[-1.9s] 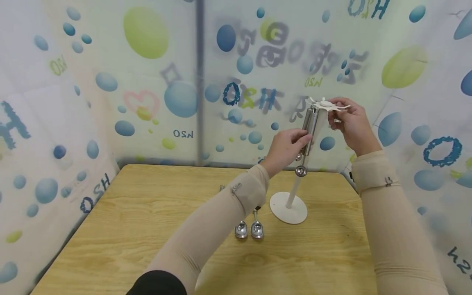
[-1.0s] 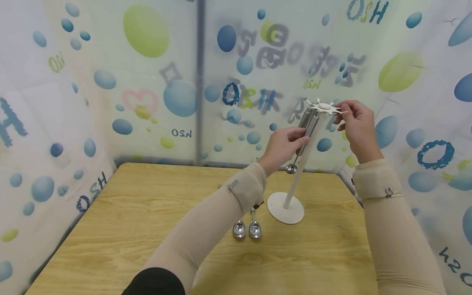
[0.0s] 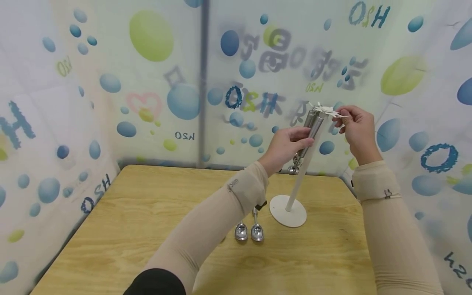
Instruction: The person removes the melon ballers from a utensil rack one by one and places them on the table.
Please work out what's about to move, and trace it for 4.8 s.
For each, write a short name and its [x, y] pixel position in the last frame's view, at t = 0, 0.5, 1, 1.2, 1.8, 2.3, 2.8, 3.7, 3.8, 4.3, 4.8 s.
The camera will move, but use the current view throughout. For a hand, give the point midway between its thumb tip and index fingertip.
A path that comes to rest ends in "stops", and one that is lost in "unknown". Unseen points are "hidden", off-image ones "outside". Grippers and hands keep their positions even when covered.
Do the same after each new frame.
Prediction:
small steel melon baller: [305, 143] [300, 149] [285, 153] [280, 154] [257, 161] [239, 167] [211, 177] [200, 198] [200, 201] [198, 209] [201, 212]
left hand: [311, 136] [305, 138] [288, 141] [283, 142] [263, 149] [246, 154] [217, 159] [203, 182] [203, 185] [201, 194] [204, 199]

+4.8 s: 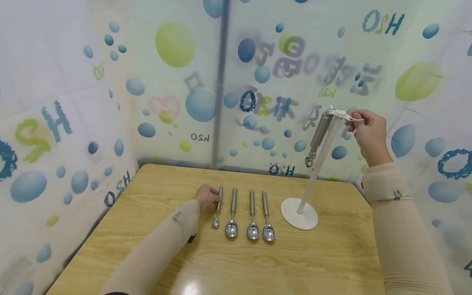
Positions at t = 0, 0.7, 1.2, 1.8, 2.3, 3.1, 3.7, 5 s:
left hand: [217, 198] [216, 200] [218, 200] [216, 193] [253, 167] [306, 140] [318, 133] [322, 140]
right hand: [346, 113] [346, 113] [347, 113] [346, 112] [346, 113] [344, 112] [344, 111] [360, 109]

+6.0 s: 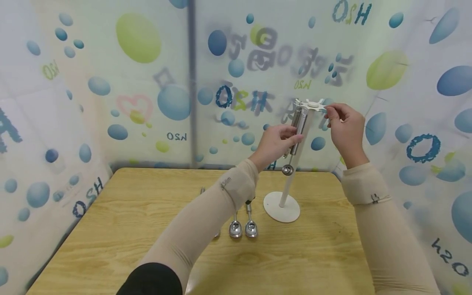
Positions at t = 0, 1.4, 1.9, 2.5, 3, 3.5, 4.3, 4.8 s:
steel melon baller with round bowl: [296, 143] [296, 144] [277, 147] [236, 159] [205, 171] [186, 188] [183, 202] [185, 206]
left hand: [299, 134] [301, 135] [281, 140] [239, 152] [206, 159] [187, 179] [182, 191] [183, 196]

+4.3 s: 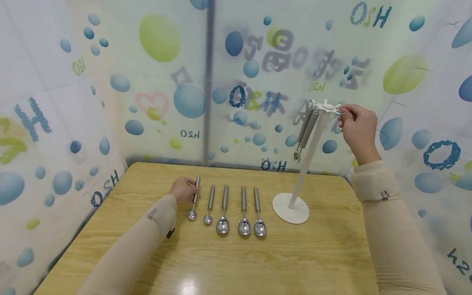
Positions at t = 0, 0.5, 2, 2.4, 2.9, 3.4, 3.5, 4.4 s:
steel melon baller with oval bowl: hidden hidden [309, 138] [309, 138] [309, 138] [314, 142] [315, 145] [308, 147]
left hand: [194, 187] [194, 192] [252, 160] [284, 143] [305, 135] [314, 132] [315, 132] [313, 137]

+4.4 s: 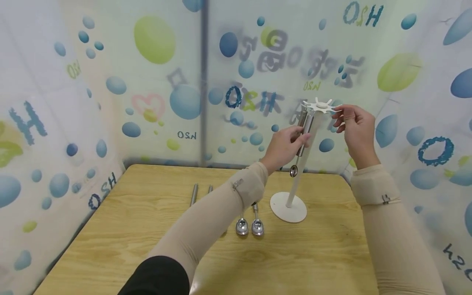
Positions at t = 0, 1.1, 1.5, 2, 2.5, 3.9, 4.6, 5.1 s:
steel melon baller with oval bowl: [302, 145] [297, 144] [275, 142] [237, 146] [219, 152] [182, 176] [174, 191] [173, 196]
left hand: [307, 135] [301, 133] [277, 132] [240, 136] [222, 141] [185, 165] [177, 181] [177, 187]

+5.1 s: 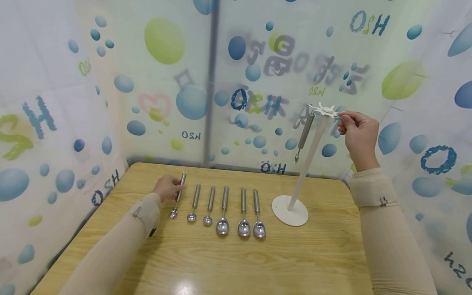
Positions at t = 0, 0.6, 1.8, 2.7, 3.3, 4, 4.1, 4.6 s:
steel melon baller with tiny bowl: [304, 136] [304, 136] [304, 136] [304, 136] [313, 137] stops
left hand: [180, 186] [178, 193] [183, 174] [276, 140] [310, 133] [312, 135] stops
right hand: [335, 113] [334, 113] [335, 114] [336, 112] [335, 111] [340, 107] [345, 107] [335, 113]

